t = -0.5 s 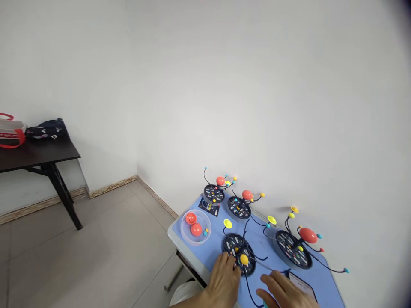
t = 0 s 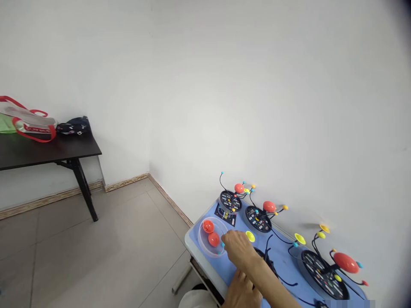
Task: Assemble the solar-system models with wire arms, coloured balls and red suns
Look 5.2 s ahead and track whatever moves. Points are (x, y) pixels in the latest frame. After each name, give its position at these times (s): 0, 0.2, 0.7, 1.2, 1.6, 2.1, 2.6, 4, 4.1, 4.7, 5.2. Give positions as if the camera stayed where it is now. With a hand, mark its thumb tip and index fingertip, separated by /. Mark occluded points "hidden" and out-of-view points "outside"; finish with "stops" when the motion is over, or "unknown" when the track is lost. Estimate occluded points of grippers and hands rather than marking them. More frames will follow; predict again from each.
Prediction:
black solar-system model base with wire arms, no sun: (262, 267) (263, 266) (261, 276) (257, 271) (259, 269) (262, 268) (262, 268) (259, 268) stops
teal planet ball: (223, 244) (231, 248) (260, 264) (323, 296) outside outside outside outside outside outside outside
right hand: (230, 244)/(225, 246) (226, 240)/(221, 240) (231, 236)/(228, 242) (318, 293)/(323, 305) outside outside outside outside outside outside outside

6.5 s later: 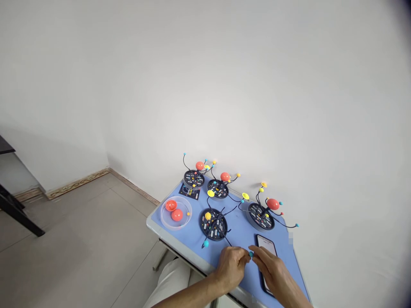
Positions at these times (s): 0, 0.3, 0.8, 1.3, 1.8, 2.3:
black solar-system model base with wire arms, no sun: (213, 224) (213, 225) (213, 223) (212, 222) (213, 223) (214, 234)
teal planet ball: (251, 254) (247, 250) (242, 252) (257, 279) stops
left hand: (243, 257)/(252, 264) (249, 256)/(250, 264) (244, 255)/(247, 271) unknown
right hand: (254, 255)/(245, 251) (253, 252)/(243, 253) (255, 255)/(244, 256) (254, 253)/(246, 241) (253, 248)/(247, 246) (255, 250)/(248, 248)

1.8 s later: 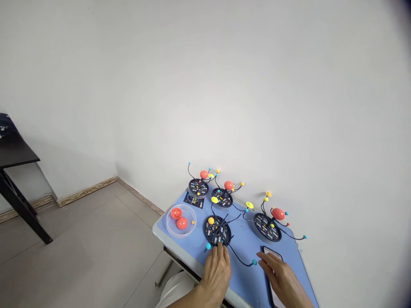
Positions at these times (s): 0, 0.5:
black solar-system model base with wire arms, no sun: (218, 232) (219, 243)
left hand: (219, 261)/(224, 247) (219, 269)/(223, 259)

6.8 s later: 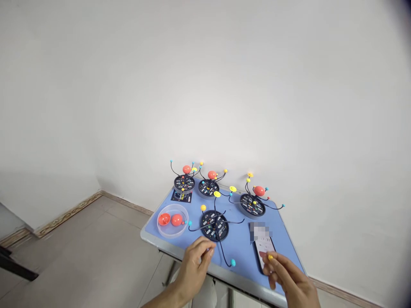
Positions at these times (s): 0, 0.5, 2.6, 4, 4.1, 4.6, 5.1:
small yellow planet ball: (270, 258) (259, 228) (257, 241) (244, 234) (244, 234) (243, 235) hidden
left hand: (214, 248)/(221, 252) (235, 233)/(244, 231) (244, 286)/(254, 274) (239, 242)/(246, 243) (239, 242)/(245, 244) (240, 241)/(246, 244) (237, 248)/(247, 249)
right hand: (269, 255)/(263, 253) (259, 228)/(256, 228) (257, 238)/(255, 235) (243, 233)/(242, 234) (243, 234)/(242, 234) (240, 232)/(240, 236) (248, 238)/(238, 243)

